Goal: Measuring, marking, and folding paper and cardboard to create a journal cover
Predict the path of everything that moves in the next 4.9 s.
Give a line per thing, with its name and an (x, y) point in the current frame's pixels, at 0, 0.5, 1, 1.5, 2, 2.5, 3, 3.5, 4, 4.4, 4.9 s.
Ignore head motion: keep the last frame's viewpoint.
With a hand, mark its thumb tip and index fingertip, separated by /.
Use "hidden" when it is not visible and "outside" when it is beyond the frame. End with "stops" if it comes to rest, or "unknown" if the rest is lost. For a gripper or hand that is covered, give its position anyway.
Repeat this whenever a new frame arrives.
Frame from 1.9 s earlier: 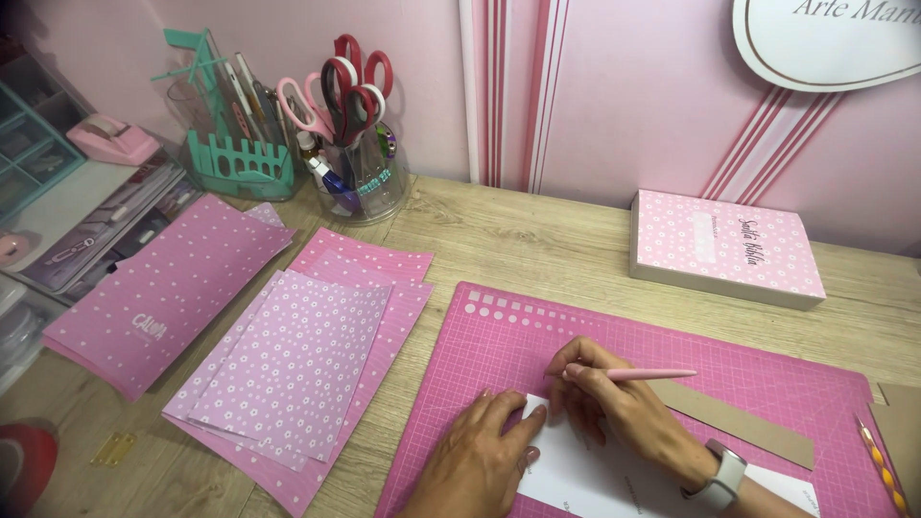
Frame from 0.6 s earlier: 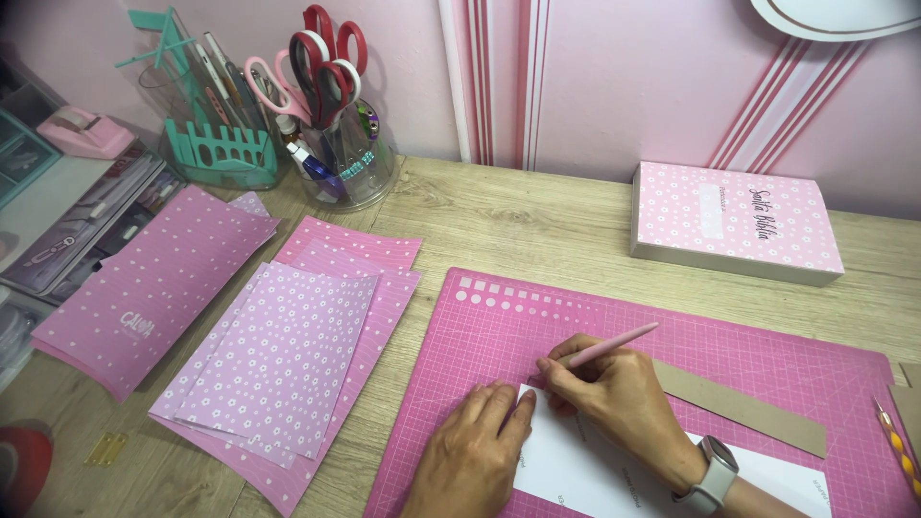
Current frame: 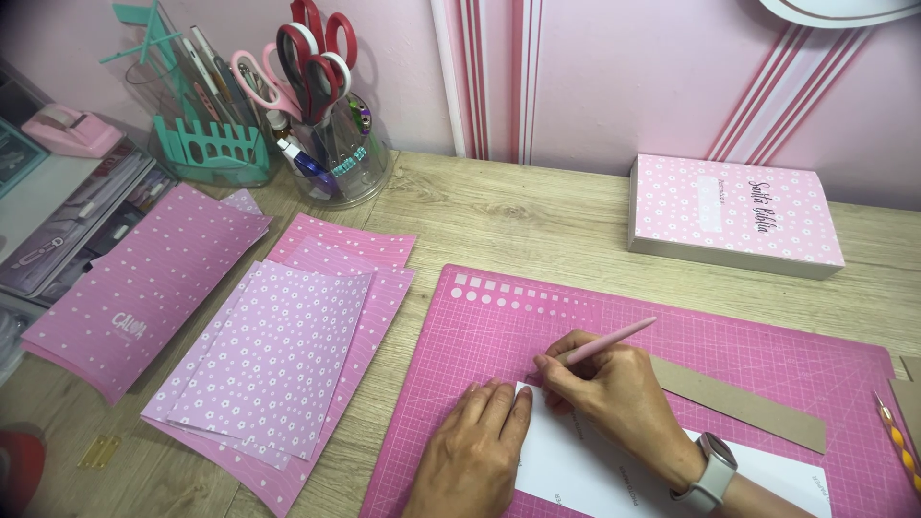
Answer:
pink pen-shaped weeding tool: (593, 347) (589, 349) (596, 383) (600, 486) outside outside outside outside outside outside outside
pink lettered adhesive sheet with white backing: (655, 475) (652, 475) (656, 481) (659, 495) (660, 496) (662, 489) (668, 480) (671, 485) (662, 476) (658, 475) (653, 466)
left hand: (499, 433)/(526, 389) (507, 429)/(524, 389) (521, 431)/(521, 388) (510, 428)/(510, 396) (513, 453)/(516, 408) (515, 477)/(516, 409) (518, 479)/(523, 404) (510, 443)/(523, 415) outside outside outside
right hand: (538, 360)/(543, 379) (538, 365)/(543, 381) (535, 384)/(541, 389) (533, 418)/(523, 403) (616, 482)/(599, 495) (597, 504)/(591, 506) outside outside outside (751, 501)/(701, 461) outside

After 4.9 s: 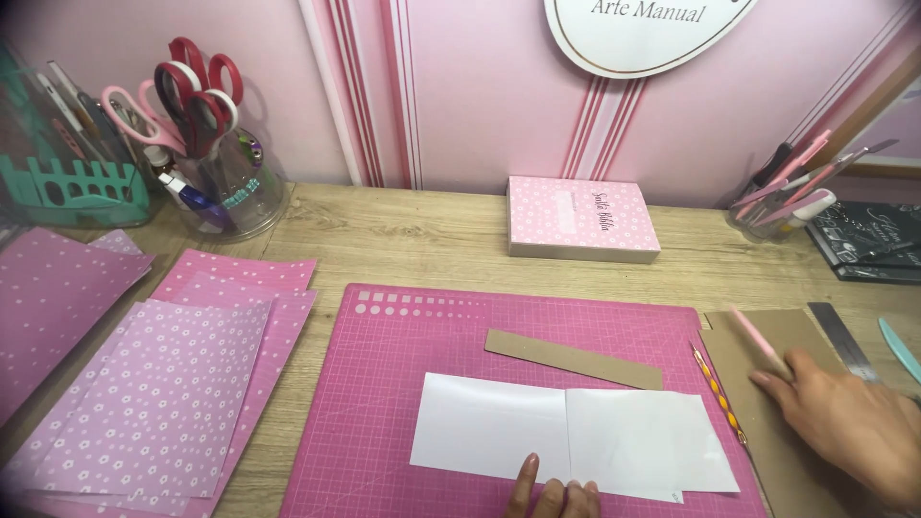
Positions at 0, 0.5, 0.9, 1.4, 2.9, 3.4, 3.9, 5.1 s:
narrow brown cardboard strip: (573, 360) (577, 363) (508, 361) (552, 407) (553, 432) (517, 417) (542, 429) hidden
left hand: (592, 490)/(589, 495) (595, 492)/(591, 491) (583, 484)/(583, 493) (519, 406)/(529, 405) (416, 470)/(456, 432) (444, 443)/(450, 431) (447, 453)/(452, 432) unknown
right hand: (753, 376)/(800, 390) (629, 389)/(648, 368) (604, 370)/(593, 370) (635, 399)/(622, 396) (633, 423)/(624, 426) unknown

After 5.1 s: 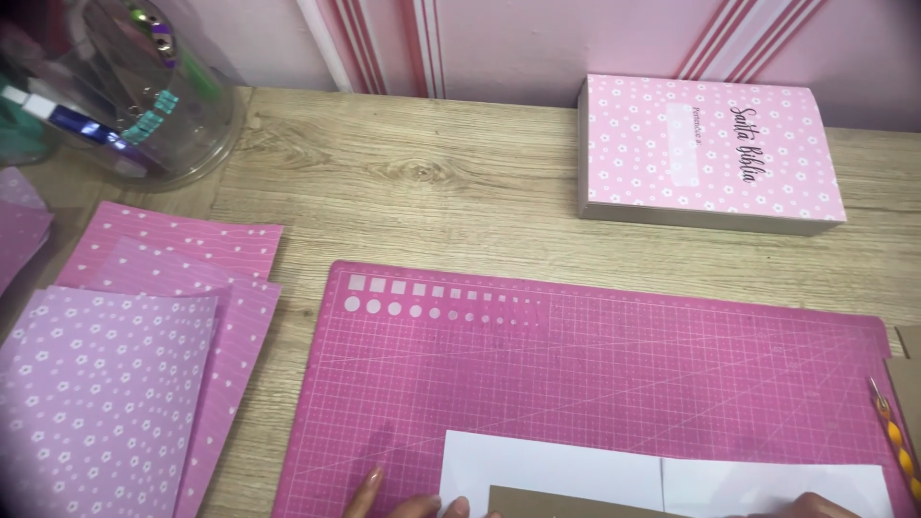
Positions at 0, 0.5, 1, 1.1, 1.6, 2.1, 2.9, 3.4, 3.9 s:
narrow brown cardboard strip: hidden hidden (632, 516) (635, 515) outside outside outside stops
pink lettered adhesive sheet with white backing: (640, 492) (640, 492) (640, 492) (640, 492) (623, 495) (617, 483) (618, 464) (618, 468) (634, 498)

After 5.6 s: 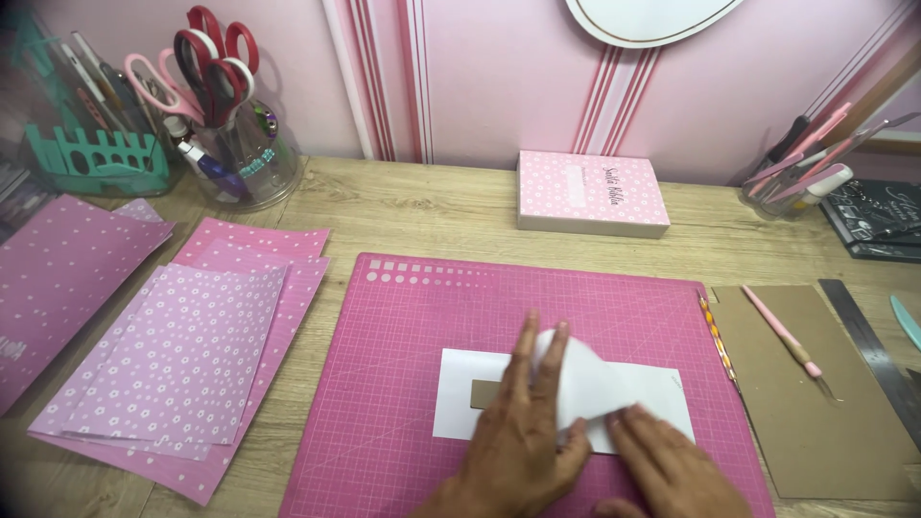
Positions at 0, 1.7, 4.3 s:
left hand: (584, 423)/(561, 325) (454, 409)/(483, 357) (528, 439)/(540, 389)
right hand: (600, 512)/(614, 421) (561, 495)/(551, 390) unknown

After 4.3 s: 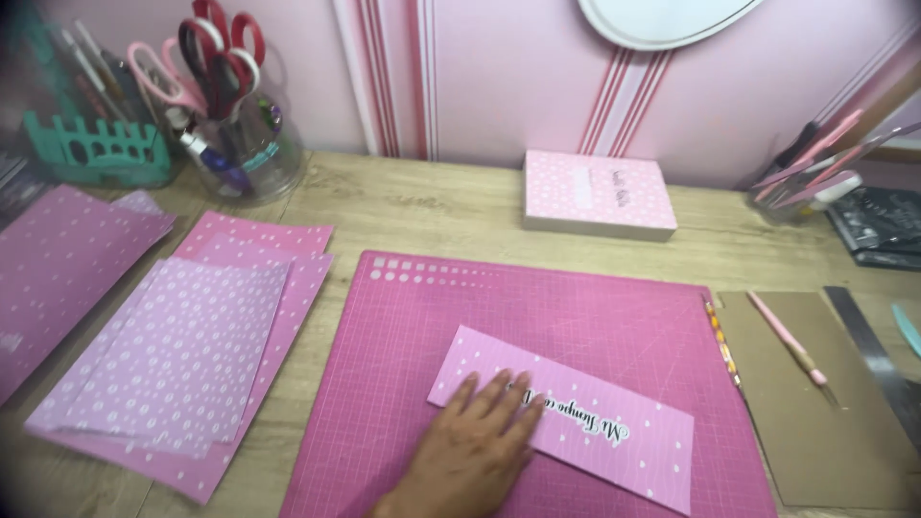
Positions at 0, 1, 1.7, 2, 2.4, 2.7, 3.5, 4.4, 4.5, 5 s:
pink squeegee with black felt edge: hidden (561, 383) (494, 351) (483, 346) (556, 378) (619, 396) (543, 373) (647, 409) (645, 404) (606, 396)
left hand: (529, 450)/(542, 399) (546, 430)/(545, 403) (542, 425)/(540, 410) (547, 429)/(543, 404) (548, 434)/(552, 402) (567, 447)/(583, 411) (589, 472)/(574, 419) (623, 491)/(603, 423) stops

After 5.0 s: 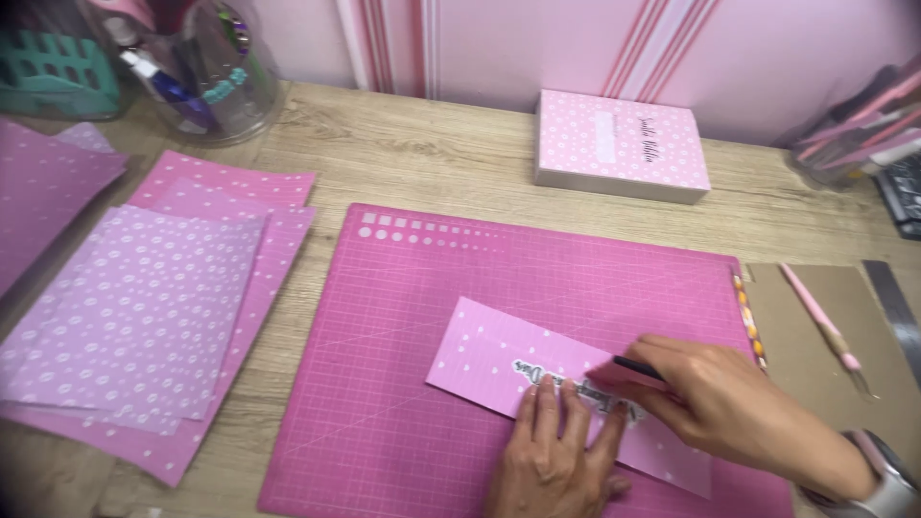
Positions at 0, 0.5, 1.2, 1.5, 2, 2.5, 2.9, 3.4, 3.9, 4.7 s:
pink lettered adhesive sheet with white backing: (570, 393) (569, 394) (567, 392) (573, 394) (583, 407) (583, 398) (586, 385) (583, 379) stops
pink squeegee with black felt edge: (627, 376) (488, 319) (632, 378) (699, 407) (843, 400) (735, 402) (658, 378) (614, 368) (590, 324) (568, 285)
left hand: (640, 480)/(620, 400) (628, 462)/(620, 403) (636, 480)/(619, 398) (616, 480)/(616, 407) (582, 401)/(580, 361) (548, 400)/(552, 314) (593, 428)/(565, 355) (594, 425)/(566, 349) (593, 424)/(563, 348) (600, 421)/(552, 312)
right hand: (617, 391)/(619, 384) (478, 337)/(509, 337) (622, 396)/(633, 390) (704, 424)/(688, 408) (832, 387)/(805, 365) (734, 384)/(721, 342) (647, 371)/(638, 329) (610, 386)/(625, 373) (589, 332)/(600, 329) (567, 300)/(571, 271)

